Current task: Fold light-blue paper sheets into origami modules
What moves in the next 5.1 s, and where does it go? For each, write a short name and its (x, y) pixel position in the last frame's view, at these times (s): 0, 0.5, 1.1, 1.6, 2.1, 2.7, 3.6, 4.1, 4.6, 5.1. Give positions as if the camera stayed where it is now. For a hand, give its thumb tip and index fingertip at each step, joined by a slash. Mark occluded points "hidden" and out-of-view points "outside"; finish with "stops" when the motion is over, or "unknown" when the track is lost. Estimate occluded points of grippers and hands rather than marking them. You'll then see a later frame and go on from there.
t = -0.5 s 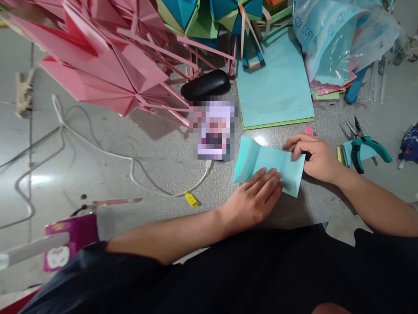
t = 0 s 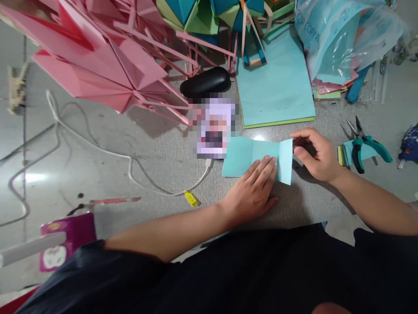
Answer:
left hand: (274, 195)/(278, 167) (274, 195)/(282, 169) (274, 195)/(282, 167) (275, 194)/(281, 166) (273, 194)/(282, 166) (275, 195)/(280, 166) (272, 193)/(276, 181) (271, 195)/(278, 178) (271, 194)/(279, 176) (269, 192)/(276, 174)
right hand: (291, 148)/(288, 142) (293, 145)/(288, 147) (294, 144)/(288, 142) (292, 144)/(289, 142) (292, 150)/(285, 139) (292, 174)/(290, 162) (283, 161)/(300, 169) (288, 180)/(291, 174) (275, 173)/(280, 168) (232, 153)/(225, 125)

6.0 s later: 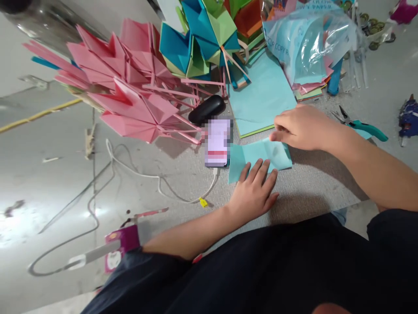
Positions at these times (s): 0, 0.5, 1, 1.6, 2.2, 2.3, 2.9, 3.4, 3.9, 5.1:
folded light-blue paper: (260, 157) (256, 157) (258, 157) (256, 158) (254, 157) stops
left hand: (275, 191)/(275, 172) (274, 191)/(273, 171) (275, 190)/(275, 173) (273, 191)/(277, 173) (274, 193)/(275, 175) (275, 193)/(275, 174) (270, 183)/(269, 168) (257, 165)/(258, 158) (265, 174)/(262, 157) (263, 177)/(263, 160)
right hand: (262, 138)/(279, 138) (281, 166)/(287, 164) (277, 169)/(280, 170) (270, 169)/(278, 168) (270, 167)/(275, 168) (270, 166)/(275, 169) (267, 164)/(269, 167) (265, 167)/(271, 166) (269, 166)/(277, 162) (272, 163)/(276, 161)

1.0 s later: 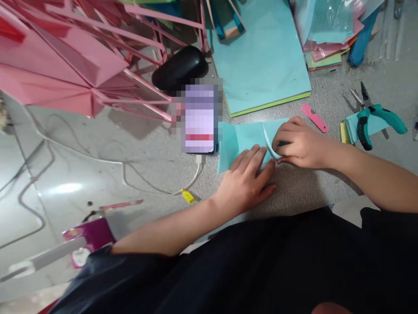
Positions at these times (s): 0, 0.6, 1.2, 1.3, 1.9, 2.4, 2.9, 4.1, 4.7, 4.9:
folded light-blue paper: (253, 142) (252, 143) (249, 142) (249, 142) (246, 142) (244, 139) (244, 139) stops
left hand: (272, 181)/(273, 163) (269, 181)/(275, 162) (270, 183)/(272, 164) (271, 184)/(272, 163) (267, 174)/(267, 157) (253, 152)/(254, 144) (262, 163)/(259, 144) (259, 167)/(259, 146) (261, 167)/(260, 149) (260, 168)/(269, 152)
right hand: (275, 158)/(279, 159) (268, 158)/(276, 156) (268, 156)/(274, 157) (269, 156)/(273, 158) (265, 152)/(266, 154) (262, 157)/(269, 153) (266, 154)/(276, 149) (270, 151)/(275, 148) stops

